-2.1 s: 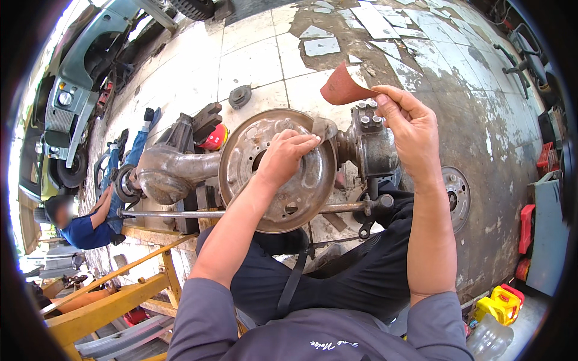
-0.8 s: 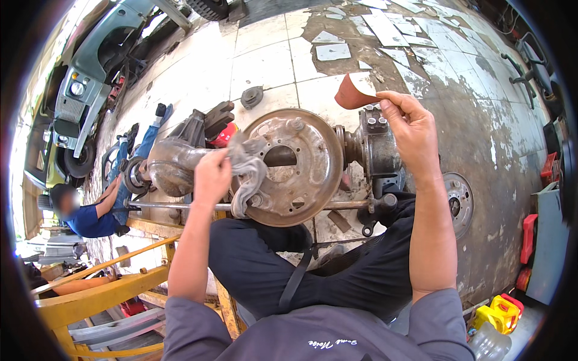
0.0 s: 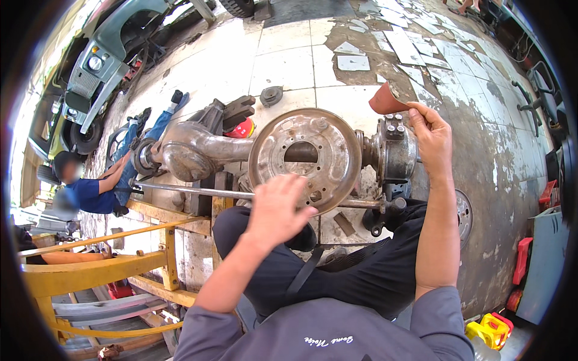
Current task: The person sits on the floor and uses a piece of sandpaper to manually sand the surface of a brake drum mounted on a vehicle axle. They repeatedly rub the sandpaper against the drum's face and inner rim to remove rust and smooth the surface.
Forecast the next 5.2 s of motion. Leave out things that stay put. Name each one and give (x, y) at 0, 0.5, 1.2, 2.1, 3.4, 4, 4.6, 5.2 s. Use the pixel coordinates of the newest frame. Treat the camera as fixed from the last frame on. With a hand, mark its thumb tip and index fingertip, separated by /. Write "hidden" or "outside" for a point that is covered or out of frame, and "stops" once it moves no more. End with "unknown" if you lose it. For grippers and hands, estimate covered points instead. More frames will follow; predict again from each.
round metal brake backing plate: (304, 162) (304, 159) (265, 101) (304, 165) (315, 148) (321, 150) stops
red-brown sandpaper piece: (386, 101) (391, 98) (394, 96) (382, 97) (377, 103) (379, 121) (311, 171) (310, 166)
left hand: (312, 211)/(301, 178) (324, 215)/(325, 168) (222, 96)/(255, 80) (248, 189)/(265, 176) (301, 155)/(289, 136) (266, 144)/(250, 135) (275, 143)/(264, 140) (284, 143)/(276, 148)
right hand: (410, 111)/(407, 105) (415, 109)/(412, 103) (418, 107)/(415, 102) (409, 108)/(405, 102) (405, 111)/(400, 106) (397, 118)/(394, 112) (317, 195)/(312, 182) (313, 198)/(305, 184)

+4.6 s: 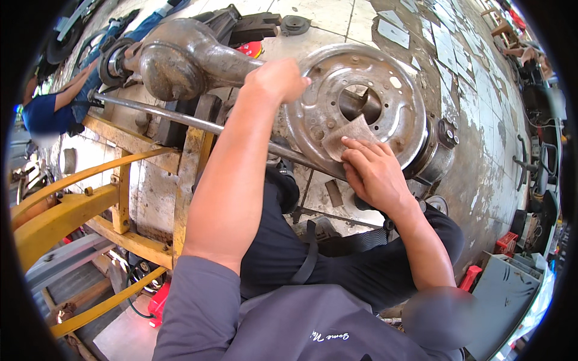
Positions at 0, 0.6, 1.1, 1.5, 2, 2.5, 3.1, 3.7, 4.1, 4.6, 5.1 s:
red-brown sandpaper piece: (350, 138) (348, 130) (344, 128) (354, 136) (348, 133) (346, 131) (348, 133) (356, 142) (357, 138) (352, 136) (359, 141)
left hand: (307, 83)/(288, 72) (319, 87)/(300, 89) (305, 95)/(308, 96) (319, 98)/(306, 99) (309, 100)/(309, 98) (306, 99)/(309, 96) (306, 97)/(308, 96) (320, 95)/(304, 95) (320, 93)/(304, 94) (305, 101)/(307, 97) (314, 93)/(302, 94)
right hand: (348, 170)/(347, 152) (339, 170)/(331, 148) (335, 167)/(330, 148) (343, 174)/(338, 155) (331, 169)/(327, 148) (325, 166)/(322, 144) (324, 166)/(322, 143) (334, 174)/(330, 153) (332, 172)/(331, 150) (324, 168)/(322, 146) (338, 175)/(334, 153)

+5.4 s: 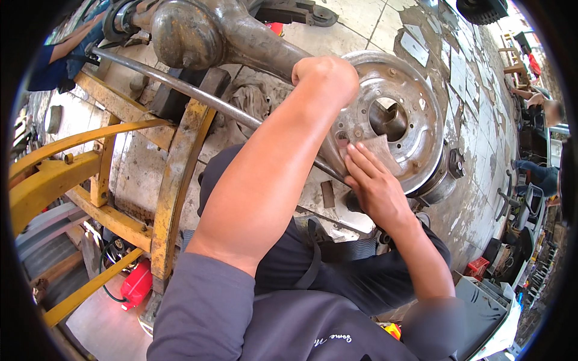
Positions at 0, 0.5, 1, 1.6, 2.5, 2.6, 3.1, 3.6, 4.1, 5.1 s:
left hand: (345, 94)/(330, 91) (344, 93)/(328, 90) (320, 87)/(321, 88) (342, 89)/(323, 86) (339, 95)/(323, 93) (341, 94)/(326, 93) (343, 90)/(328, 87) (334, 89)/(321, 87) (339, 88)/(322, 86) (339, 87)/(326, 86)
right hand: (348, 179)/(348, 156) (347, 180)/(348, 157) (337, 170)/(340, 149) (345, 180)/(347, 158) (341, 182)/(344, 160) (346, 186)/(350, 164) (335, 171)/(340, 149) (340, 180)/(344, 158) stops

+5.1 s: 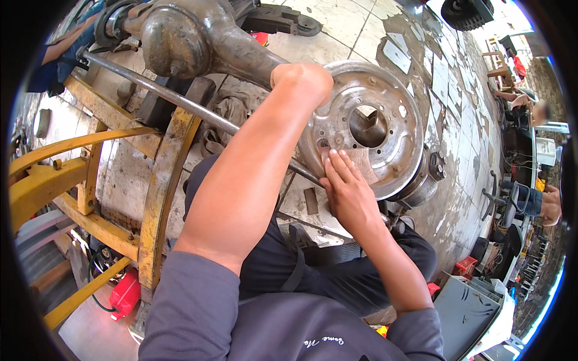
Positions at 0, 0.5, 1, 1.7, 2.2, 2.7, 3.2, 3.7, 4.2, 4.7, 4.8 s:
red-brown sandpaper piece: (359, 162) (358, 159) (360, 164) (359, 158) (353, 152) (355, 157) (355, 158) (351, 151) (356, 160) (359, 163) (353, 156)
left hand: (320, 95)/(307, 95) (313, 96)/(307, 97) stops
right hand: (324, 182)/(328, 161) (323, 180)/(328, 158) (326, 185)/(331, 162) (329, 186)/(329, 163) (320, 174)/(321, 151) (327, 185)/(327, 162) (325, 182)/(326, 159) (317, 173)/(319, 150) (325, 184)/(327, 160) (328, 186)/(330, 162) (318, 175)/(320, 152)

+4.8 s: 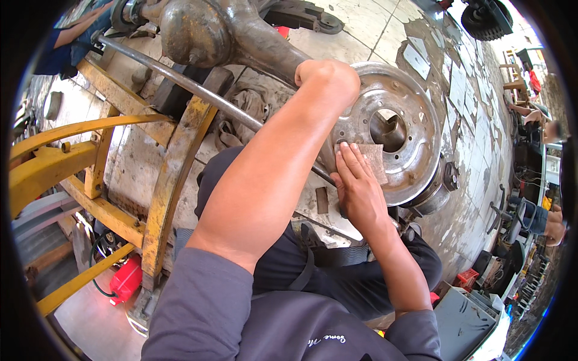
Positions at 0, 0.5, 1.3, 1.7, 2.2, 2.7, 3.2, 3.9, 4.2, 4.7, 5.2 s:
red-brown sandpaper piece: (370, 160) (374, 168) (375, 170) (373, 164) (375, 172) (374, 165) (370, 173) (360, 168) (361, 170) (361, 163) (360, 169)
right hand: (334, 176)/(338, 153) (341, 190)/(346, 166) (340, 186)/(346, 163) (336, 179)/(344, 158) (340, 187)/(348, 166) (336, 178)/(346, 157) (337, 188)/(342, 166) (330, 180)/(333, 161) (332, 180)/(335, 162) (329, 173)/(334, 157) (328, 176)/(333, 162)

